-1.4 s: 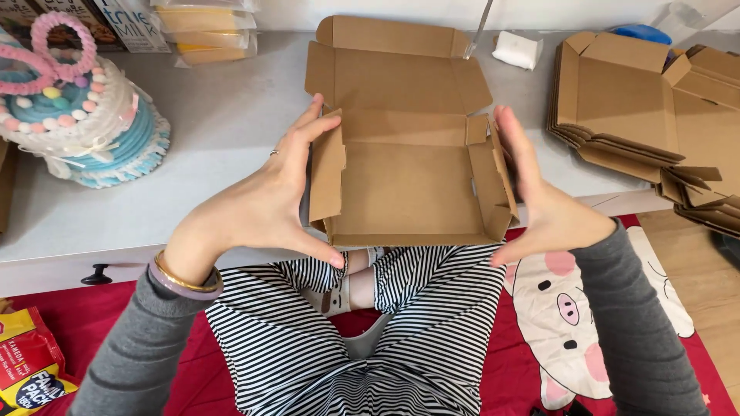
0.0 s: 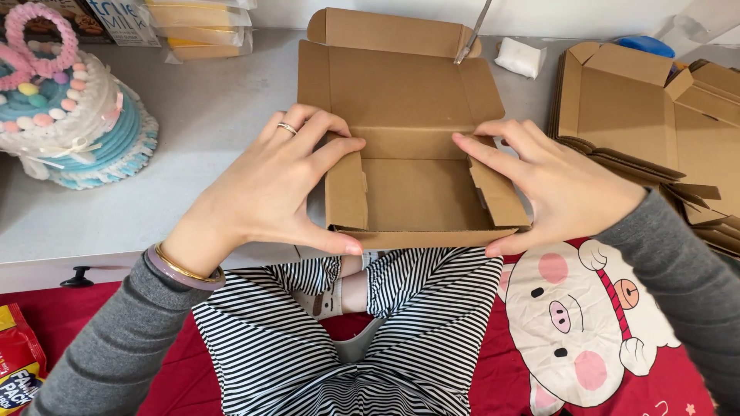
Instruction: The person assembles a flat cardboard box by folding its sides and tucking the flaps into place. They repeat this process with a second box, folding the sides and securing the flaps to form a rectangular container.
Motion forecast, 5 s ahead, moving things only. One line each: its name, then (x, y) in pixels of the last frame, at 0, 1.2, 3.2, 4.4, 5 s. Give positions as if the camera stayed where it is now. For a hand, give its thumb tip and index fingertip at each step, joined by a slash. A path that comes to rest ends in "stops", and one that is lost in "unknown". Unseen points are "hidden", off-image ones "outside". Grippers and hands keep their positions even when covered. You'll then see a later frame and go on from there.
brown cardboard mailer box: (414, 159) (414, 160) (419, 164) (367, 171) (371, 184)
left hand: (359, 257)/(358, 143) (367, 245)/(332, 187) (373, 261)/(349, 192) (360, 284)/(311, 212) (354, 287)/(310, 238)
right hand: (489, 258)/(457, 137) (493, 151)/(458, 130) (465, 170)/(477, 132) (469, 207)/(463, 179) (460, 179)/(463, 173)

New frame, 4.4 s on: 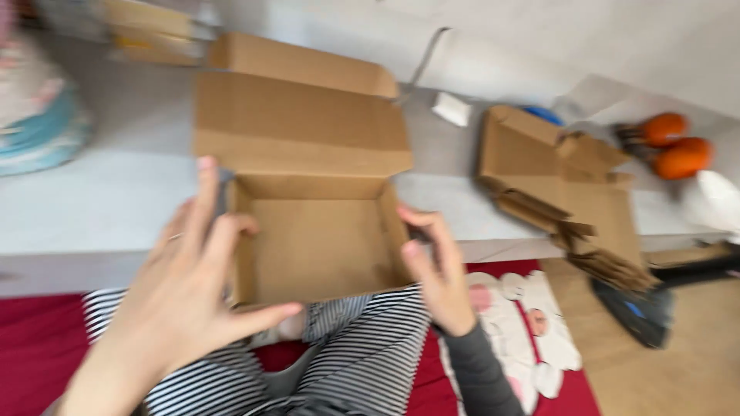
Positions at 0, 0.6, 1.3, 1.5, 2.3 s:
brown cardboard mailer box: (312, 202) (316, 215) (330, 219) (331, 234) (322, 259)
left hand: (296, 319)/(249, 240) (289, 322)/(245, 267) (291, 334)/(202, 202) (285, 331)/(213, 193) (260, 285)/(227, 215)
right hand: (408, 243)/(403, 216) (401, 216)/(404, 211) (399, 232)/(424, 218) (400, 253)/(424, 230) (378, 289)/(403, 236)

